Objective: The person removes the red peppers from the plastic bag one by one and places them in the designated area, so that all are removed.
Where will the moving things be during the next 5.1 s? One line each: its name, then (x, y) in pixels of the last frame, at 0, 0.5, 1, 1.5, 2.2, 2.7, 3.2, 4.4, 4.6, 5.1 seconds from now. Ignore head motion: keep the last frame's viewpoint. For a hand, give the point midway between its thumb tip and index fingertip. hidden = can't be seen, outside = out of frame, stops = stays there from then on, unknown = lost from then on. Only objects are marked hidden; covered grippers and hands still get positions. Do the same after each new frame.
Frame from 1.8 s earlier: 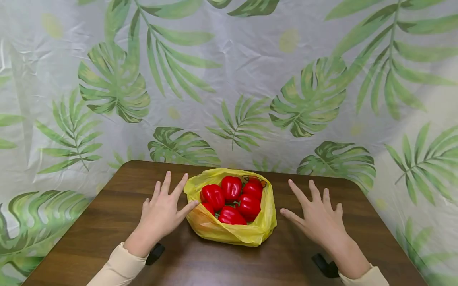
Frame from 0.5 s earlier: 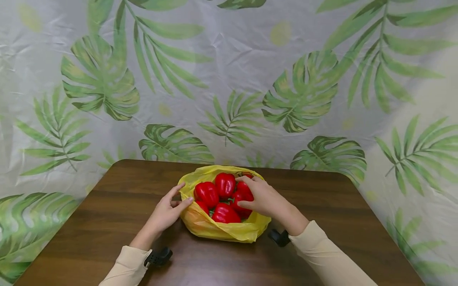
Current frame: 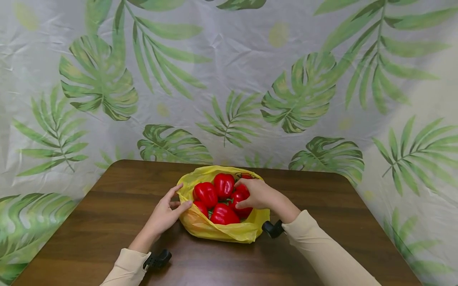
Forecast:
red bell pepper: (242, 203) (241, 204) (241, 205) (239, 205) (238, 203) (246, 192) (261, 182) (291, 190) (291, 193) (291, 195)
left hand: (191, 192) (190, 195) (188, 196) (187, 197) (185, 198) (184, 198) stops
right hand: (239, 196) (240, 199) (241, 201) (237, 202) (240, 196) (247, 184) (262, 173) (293, 182) (293, 185) (292, 187)

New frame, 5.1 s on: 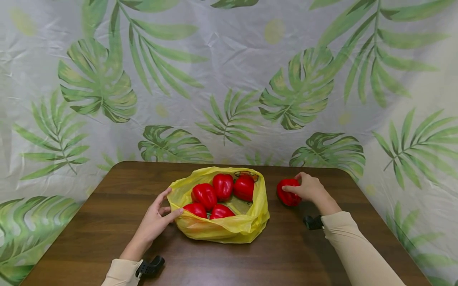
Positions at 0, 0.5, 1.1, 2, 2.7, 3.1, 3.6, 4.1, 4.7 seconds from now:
right hand: (292, 184) (292, 184) (291, 185) (287, 170) (261, 165) (246, 169) (237, 175) (234, 180) (235, 181)

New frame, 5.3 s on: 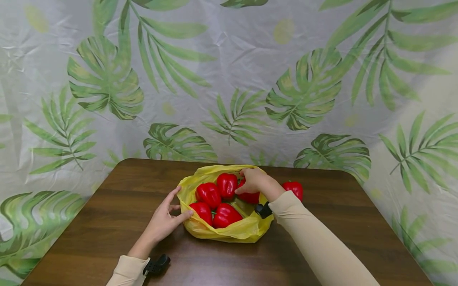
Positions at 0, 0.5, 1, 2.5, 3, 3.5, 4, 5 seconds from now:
red bell pepper: (248, 192) (248, 193) (249, 194) (245, 188) (246, 184) (251, 180) (264, 176) (286, 171)
right hand: (240, 183) (243, 185) (244, 185) (240, 180) (242, 176) (249, 171) (264, 167) (287, 161)

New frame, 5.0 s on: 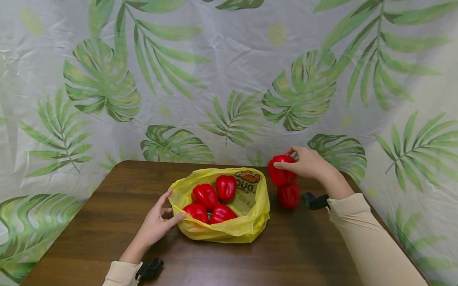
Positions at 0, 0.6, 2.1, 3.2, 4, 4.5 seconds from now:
red bell pepper: (282, 171) (300, 178) (315, 195) (309, 195) (306, 198) (306, 198)
right hand: (283, 162) (302, 168) (316, 187) (309, 185) stops

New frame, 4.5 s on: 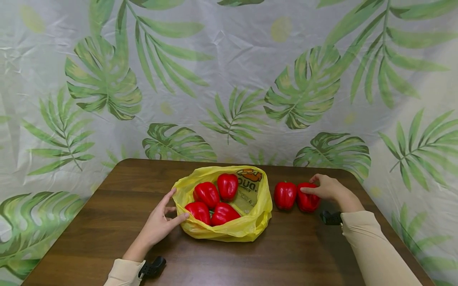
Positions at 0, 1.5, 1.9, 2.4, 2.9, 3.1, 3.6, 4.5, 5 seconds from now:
right hand: (309, 185) (274, 160) (255, 164) (239, 173) (233, 177) (230, 177) (228, 178) (226, 183) (228, 183)

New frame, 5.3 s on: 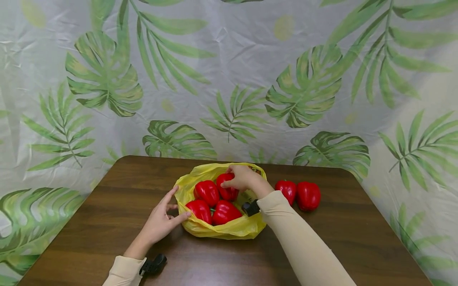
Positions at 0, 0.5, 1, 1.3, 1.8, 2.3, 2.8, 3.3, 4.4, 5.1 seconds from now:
red bell pepper: (228, 187) (231, 183) (240, 178) (249, 175) (268, 171) (285, 170) (312, 176) (331, 182) (334, 197) (330, 196)
right hand: (227, 179) (231, 175) (241, 170) (251, 166) (270, 162) (289, 161) (315, 166) (334, 173) (336, 187) (332, 186)

